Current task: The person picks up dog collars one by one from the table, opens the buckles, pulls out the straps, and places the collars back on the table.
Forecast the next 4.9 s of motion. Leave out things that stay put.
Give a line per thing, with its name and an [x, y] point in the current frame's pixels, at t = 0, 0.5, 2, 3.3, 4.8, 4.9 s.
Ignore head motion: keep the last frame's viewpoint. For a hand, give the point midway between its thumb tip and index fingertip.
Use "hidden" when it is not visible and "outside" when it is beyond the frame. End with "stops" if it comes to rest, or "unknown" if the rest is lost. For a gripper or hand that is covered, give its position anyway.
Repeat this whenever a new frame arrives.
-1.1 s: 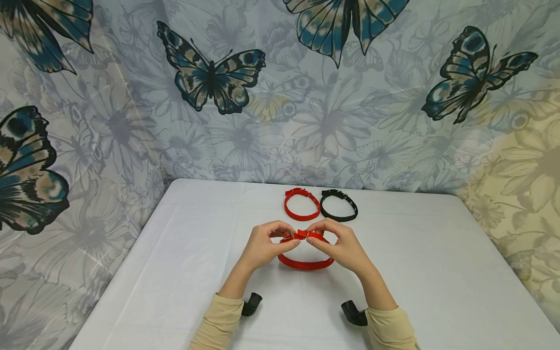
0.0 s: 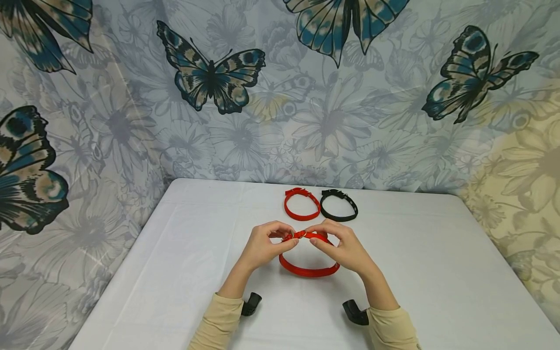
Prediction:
red dog collar: [309, 256] [308, 256] [309, 239] [317, 230] stops
left hand: [305, 239] [300, 235] [272, 214] [262, 218] [253, 233] [254, 233]
right hand: [316, 239] [318, 238] [365, 215] [393, 222] [388, 239] [388, 239]

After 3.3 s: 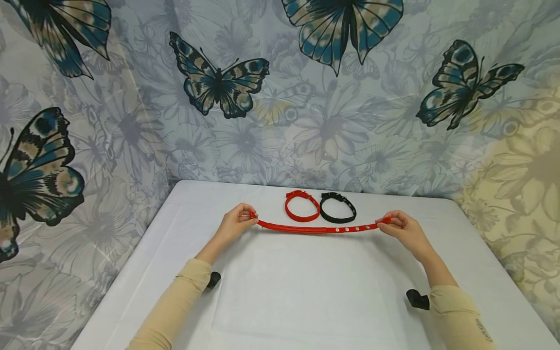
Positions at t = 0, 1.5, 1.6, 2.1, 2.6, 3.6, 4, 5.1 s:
left hand: [264, 218] [255, 233] [256, 233] [257, 234] [257, 234] [281, 224] [287, 218] [295, 205]
right hand: [389, 222] [385, 240] [386, 240] [385, 241] [385, 244] [349, 229] [337, 223] [329, 218]

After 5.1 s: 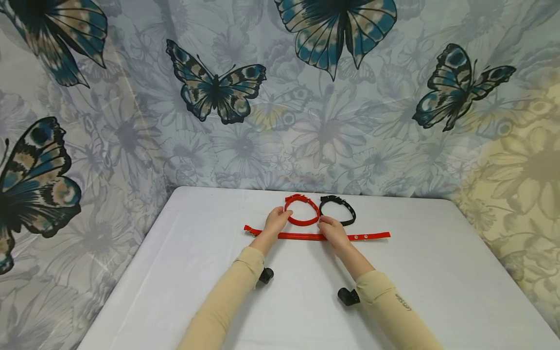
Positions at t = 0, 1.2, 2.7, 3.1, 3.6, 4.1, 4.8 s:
left hand: [294, 209] [295, 213] [289, 218] [287, 221] [286, 217] [287, 220] [288, 227]

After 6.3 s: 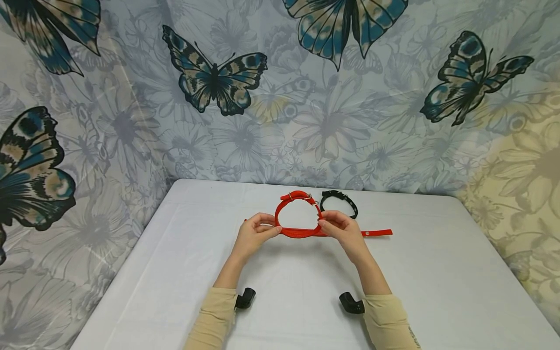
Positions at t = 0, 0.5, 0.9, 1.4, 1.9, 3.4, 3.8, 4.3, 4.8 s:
red dog collar: [297, 214] [296, 214] [296, 216] [298, 218] [297, 220] [299, 225] [297, 226] [295, 231] [296, 231]

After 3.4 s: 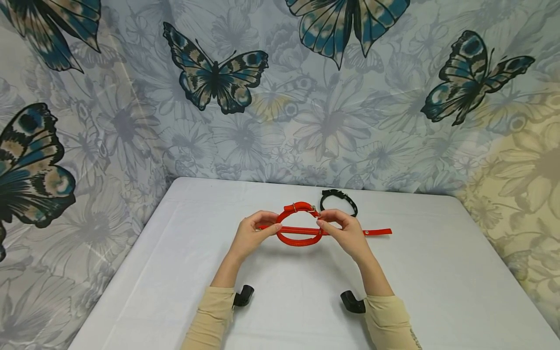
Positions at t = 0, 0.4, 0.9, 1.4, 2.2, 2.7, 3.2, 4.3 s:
red dog collar: [299, 224] [298, 225] [296, 230] [296, 230] [297, 233] stops
left hand: [288, 223] [287, 222] [287, 223] [288, 224] [290, 226] [292, 227] [293, 230] [296, 232]
right hand: [326, 221] [325, 222] [321, 224] [321, 224] [320, 224] [317, 228] stops

